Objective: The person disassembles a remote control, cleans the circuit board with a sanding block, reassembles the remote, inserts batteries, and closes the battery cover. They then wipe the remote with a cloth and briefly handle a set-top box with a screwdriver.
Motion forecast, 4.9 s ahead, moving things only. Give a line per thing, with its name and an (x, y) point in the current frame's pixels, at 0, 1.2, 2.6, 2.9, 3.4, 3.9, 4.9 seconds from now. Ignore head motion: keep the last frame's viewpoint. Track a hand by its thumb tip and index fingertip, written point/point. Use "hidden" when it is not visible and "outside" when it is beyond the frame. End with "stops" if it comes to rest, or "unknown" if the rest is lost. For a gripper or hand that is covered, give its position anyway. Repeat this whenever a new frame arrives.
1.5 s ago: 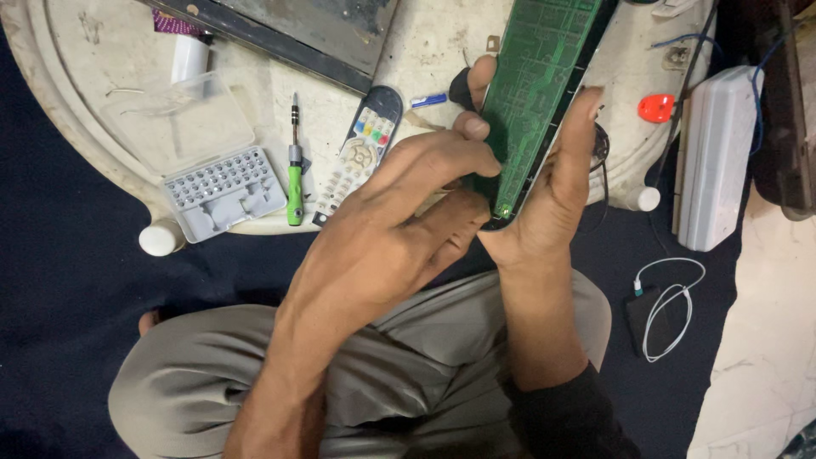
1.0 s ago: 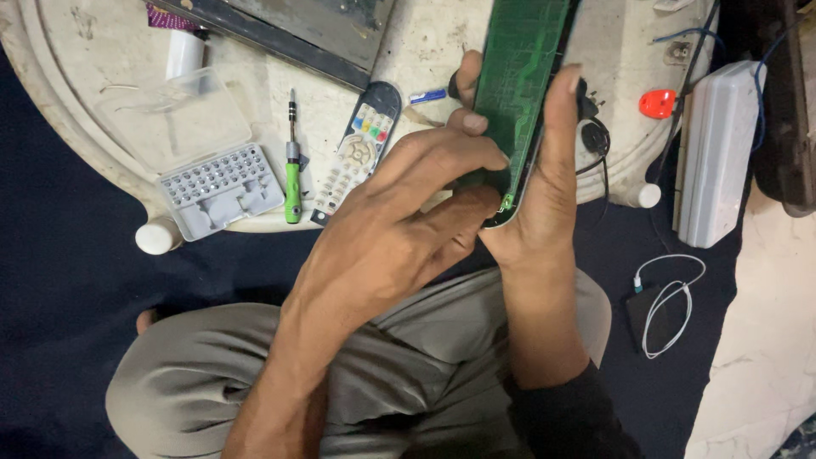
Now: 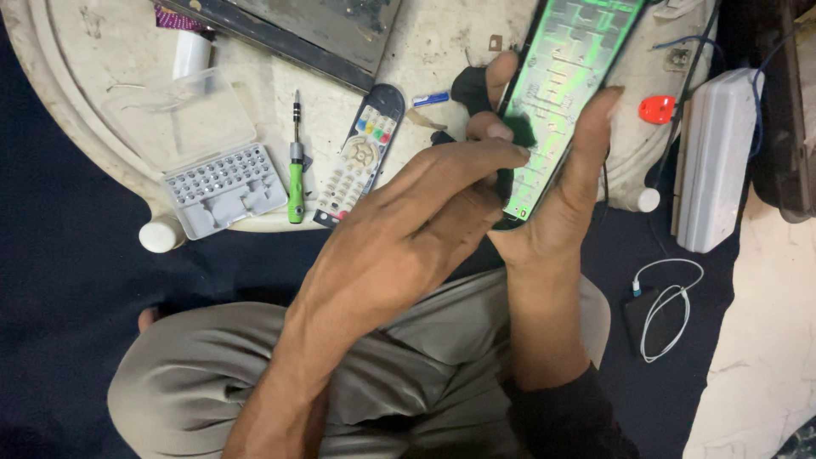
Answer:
green circuit board: (557, 89) (536, 83) (533, 83) (534, 83) (543, 87) (546, 81) (540, 75)
black remote back shell: (555, 97) (533, 92) (532, 88) (533, 88) (540, 93) (543, 87) (539, 81)
left hand: (491, 222)/(496, 206) (478, 219)/(502, 181) (480, 234)/(496, 210) (483, 222)/(492, 191) (475, 218)/(501, 180) (491, 217)/(479, 125) (464, 183)/(473, 112)
right hand: (616, 106)/(545, 82) (597, 79)/(518, 75) (594, 92)/(517, 85) (592, 98)/(518, 78) (584, 86)/(516, 76) (578, 96)/(521, 68) (560, 89)/(519, 62)

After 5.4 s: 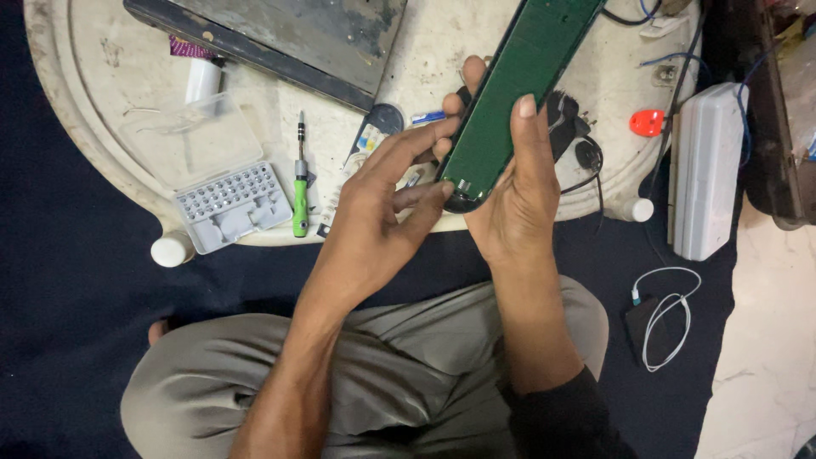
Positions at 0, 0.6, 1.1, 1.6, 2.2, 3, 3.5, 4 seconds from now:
green circuit board: (520, 85) (524, 92) (523, 105) (530, 95) (526, 91) (521, 97) (518, 93) (499, 92)
black remote back shell: (518, 91) (523, 92) (521, 99) (529, 93) (523, 95) (518, 100) (515, 98) (498, 97)
left hand: (450, 194)/(455, 121) (457, 205)/(439, 138) (457, 204)/(442, 141) (456, 195)/(443, 144) (461, 179)/(447, 155) (461, 182)/(452, 151) (459, 181)/(452, 145) (454, 176)/(448, 155)
right hand: (534, 104)/(494, 77) (527, 127)/(499, 74) (507, 131)/(491, 89) (520, 124)/(502, 79) (525, 122)/(489, 84) (523, 126)/(484, 91) (513, 123)/(478, 92) (520, 119)/(472, 82)

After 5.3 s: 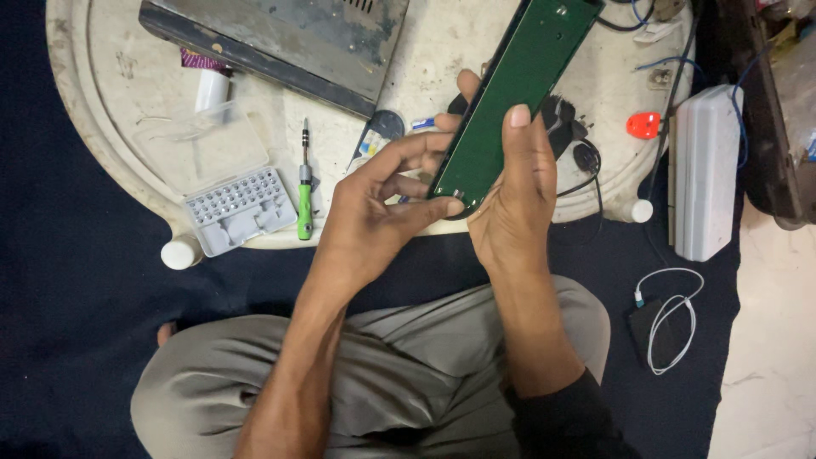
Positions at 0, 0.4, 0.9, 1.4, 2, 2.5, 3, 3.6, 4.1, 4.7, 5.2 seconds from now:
green circuit board: (513, 97) (510, 101) (505, 120) (483, 152) (466, 152) (463, 146) (458, 144) (457, 140) (454, 140) (426, 155) (437, 151)
black remote back shell: (510, 101) (508, 103) (503, 125) (481, 158) (463, 159) (461, 151) (457, 149) (455, 145) (453, 145) (427, 160) (437, 155)
white rubber keypad: (358, 173) (358, 173) (358, 173) (358, 173) (358, 173) (369, 182) (369, 181) (382, 176) (382, 177) (388, 186) (372, 171)
left hand: (457, 211)/(449, 144) (456, 210)/(452, 141) (454, 208)/(454, 156) (368, 163)/(374, 147) (404, 194)/(387, 169) (390, 190)/(365, 152) (367, 175)/(362, 161) (391, 158)/(380, 150) (380, 136)/(380, 127) (435, 151)/(396, 143) (380, 127)/(383, 130)
right hand: (526, 117)/(484, 84) (521, 118)/(484, 87) (518, 128)/(485, 98) (496, 153)/(468, 131) (474, 149)/(447, 133) (464, 144)/(445, 132) (466, 142)/(441, 125) (459, 138)/(436, 126) (454, 142)/(436, 129) (430, 168)/(419, 145) (439, 162)/(418, 139)

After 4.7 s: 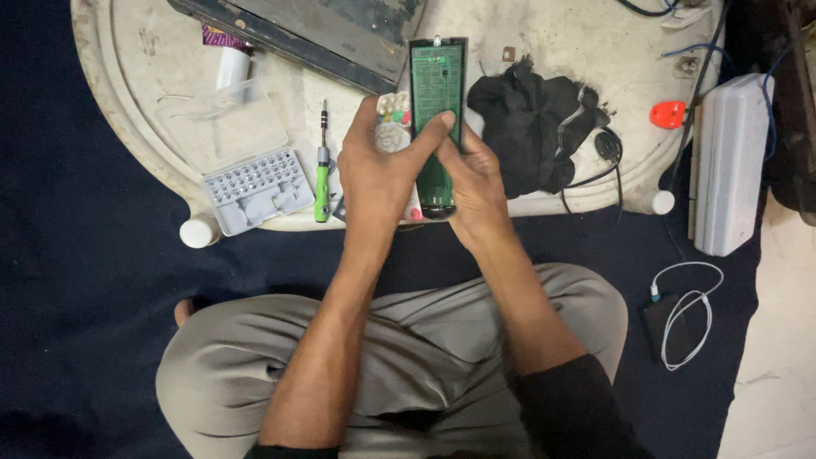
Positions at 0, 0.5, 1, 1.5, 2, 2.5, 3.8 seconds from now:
green circuit board: (436, 124) (447, 120) (449, 115) (457, 110) (474, 98) (480, 99) (467, 110)
black remote back shell: (437, 129) (447, 124) (447, 120) (457, 114) (473, 102) (478, 103) (466, 114)
white rubber keypad: (398, 153) (382, 136) (403, 105) (462, 103) (468, 105) (469, 106) (457, 119)
black remote front cover: (378, 156) (378, 156) (378, 156) (378, 156) (378, 156) (378, 156) (355, 92)
left hand: (445, 116)/(407, 110) (392, 89)/(395, 94) (382, 88)/(384, 72) (414, 117)/(414, 124) (427, 146)/(425, 132) (423, 138)/(415, 139) (352, 100)/(341, 94)
right hand: (440, 139)/(430, 116) (449, 130)/(428, 108) (457, 127)/(437, 110) (467, 127)/(446, 100) (474, 122)/(461, 86) (484, 119)/(466, 85) (472, 122)/(453, 99)

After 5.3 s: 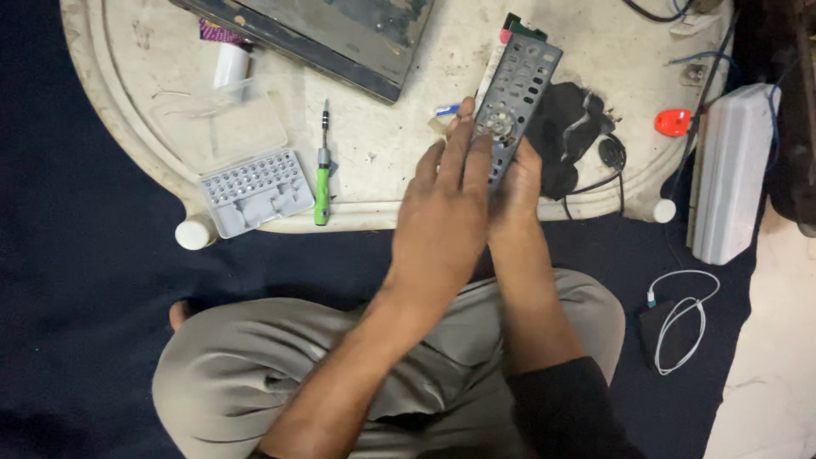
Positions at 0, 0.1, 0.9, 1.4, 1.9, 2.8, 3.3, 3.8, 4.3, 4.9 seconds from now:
green circuit board: (500, 110) (494, 108) (492, 106) (497, 108) (494, 105) (507, 99) (504, 99) (490, 98) (483, 98) (463, 105)
black remote back shell: (498, 112) (493, 110) (491, 109) (497, 110) (494, 108) (506, 102) (502, 103) (489, 102) (484, 102) (465, 110)
white rubber keypad: (487, 105) (481, 103) (482, 103) (495, 101) (489, 98) (443, 86) (445, 103) (454, 87) (464, 79) (440, 87)
black remote front cover: (502, 120) (496, 115) (491, 121) (466, 103) (489, 108) (443, 104) (444, 120) (452, 99) (459, 96) (438, 102)
left hand: (479, 188)/(479, 133) (490, 183)/(473, 129) (501, 177)/(459, 128) (477, 152)/(448, 114) (490, 180)/(464, 117) (436, 130)/(438, 110) (447, 121)/(440, 104) (445, 121)/(431, 72) (448, 136)/(442, 71) (448, 135)/(430, 69)
right hand: (513, 123)/(473, 106) (512, 124)/(471, 110) (500, 124)/(463, 111) (501, 122)/(481, 102) (492, 122)/(475, 86) (500, 113)/(493, 79) (495, 115)/(492, 84) (487, 115)/(479, 86) (472, 121)/(468, 85) (451, 130)/(442, 106)

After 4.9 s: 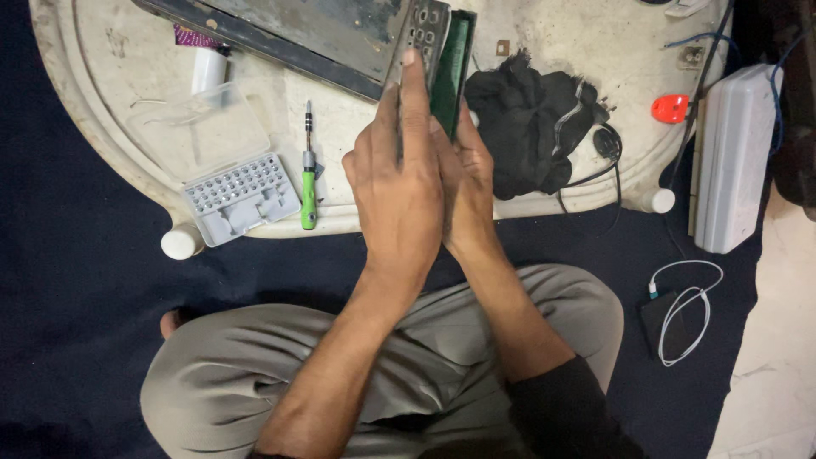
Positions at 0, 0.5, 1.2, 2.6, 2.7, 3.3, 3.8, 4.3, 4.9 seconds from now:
black remote back shell: (447, 105) (450, 103) (439, 96) (437, 105) (439, 105) (429, 113) (415, 129) (419, 138) (466, 152)
white rubber keypad: (416, 83) (424, 81) (425, 75) (434, 88) (438, 87) (426, 103) (403, 129) (413, 149) (463, 167)
black remote front cover: (413, 99) (423, 97) (424, 94) (434, 105) (438, 105) (427, 112) (405, 133) (414, 151) (463, 168)
left hand: (428, 132)/(402, 65) (436, 127)/(416, 61) (447, 116)/(418, 61) (420, 109)/(414, 111) (386, 95)/(401, 82) (424, 113)/(392, 85) (405, 111)/(376, 65) (443, 136)/(422, 107) (477, 167)/(475, 118)
right hand: (434, 125)/(424, 100) (430, 140)/(449, 81) (448, 121)/(438, 76) (447, 150)/(439, 80) (450, 146)/(433, 79) (451, 123)/(424, 91) (431, 155)/(420, 106) (452, 161)/(444, 118) (413, 175)/(460, 143)

